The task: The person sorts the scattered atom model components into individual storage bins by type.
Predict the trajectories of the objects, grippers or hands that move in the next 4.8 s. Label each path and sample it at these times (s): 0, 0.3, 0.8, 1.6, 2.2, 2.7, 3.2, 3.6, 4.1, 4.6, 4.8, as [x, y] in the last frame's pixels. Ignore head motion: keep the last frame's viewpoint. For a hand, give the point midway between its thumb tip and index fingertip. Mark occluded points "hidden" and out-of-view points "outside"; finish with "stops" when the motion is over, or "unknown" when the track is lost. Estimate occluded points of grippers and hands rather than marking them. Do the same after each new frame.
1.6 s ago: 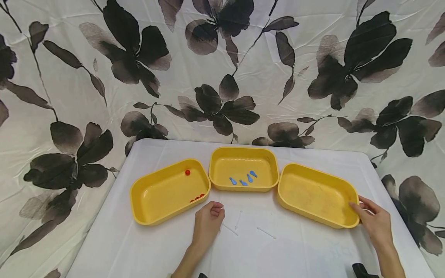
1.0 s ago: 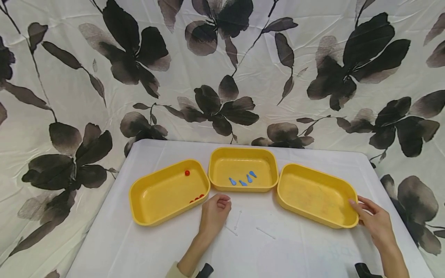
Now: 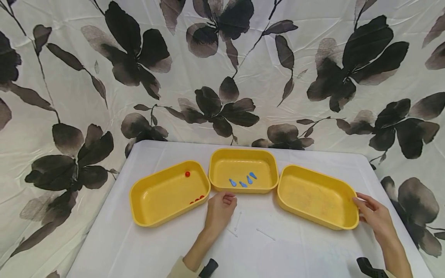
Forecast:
thin translucent bond stick: [234, 203] [242, 199] [254, 189] [271, 183] [285, 182] hidden hidden hidden hidden hidden hidden
left hand: [229, 197] [237, 193] [251, 185] [267, 176] [281, 175] [288, 180] [290, 188] [291, 193] [293, 188] [291, 182] [288, 182]

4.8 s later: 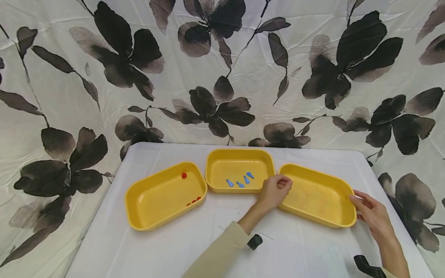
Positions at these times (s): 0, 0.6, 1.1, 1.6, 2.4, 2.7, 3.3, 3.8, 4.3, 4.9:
thin translucent bond stick: [264, 235] [264, 235] [264, 235] [264, 235] [264, 235] [265, 233] [267, 228] [272, 220] [277, 212] [281, 203]
left hand: [284, 182] [275, 189] [271, 205] [268, 220] [263, 232] [263, 230] [264, 223] [268, 216] [274, 206] [279, 193]

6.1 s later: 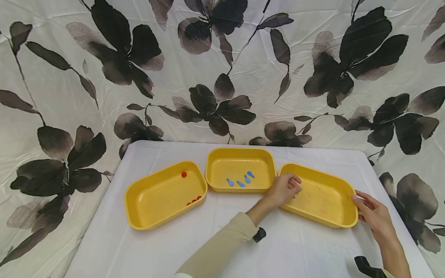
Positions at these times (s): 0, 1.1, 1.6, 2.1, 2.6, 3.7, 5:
left hand: [293, 185] [296, 192] [295, 196] [299, 194] [297, 193] [278, 195] [244, 200]

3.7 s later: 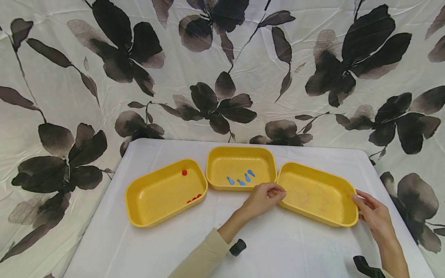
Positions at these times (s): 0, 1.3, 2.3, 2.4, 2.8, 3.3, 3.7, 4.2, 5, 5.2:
thin translucent bond stick: hidden hidden hidden hidden [238, 217] [241, 219] [247, 218] [253, 213] [261, 200] [263, 197]
left hand: [278, 193] [244, 199] [235, 210] [234, 210] [233, 212] [238, 208] [245, 204] [251, 197] [258, 187] [260, 184]

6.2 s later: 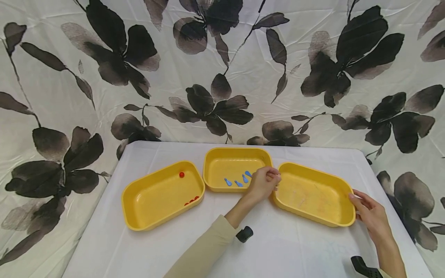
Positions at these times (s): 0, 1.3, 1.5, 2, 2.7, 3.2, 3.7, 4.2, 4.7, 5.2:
thin translucent bond stick: [275, 188] hidden hidden hidden hidden hidden hidden [301, 201] stops
left hand: [273, 176] [292, 183] [292, 185] [292, 191] [295, 194] [295, 193] [296, 192] [289, 191] [277, 190] [265, 192]

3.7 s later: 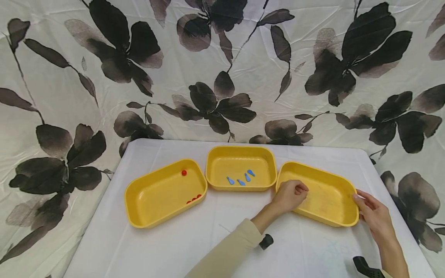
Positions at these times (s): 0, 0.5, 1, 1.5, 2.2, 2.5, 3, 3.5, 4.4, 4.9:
left hand: [299, 191] [292, 190] [280, 189] [268, 191] [248, 198] [241, 202] [230, 206] [221, 213] [219, 223] [218, 222]

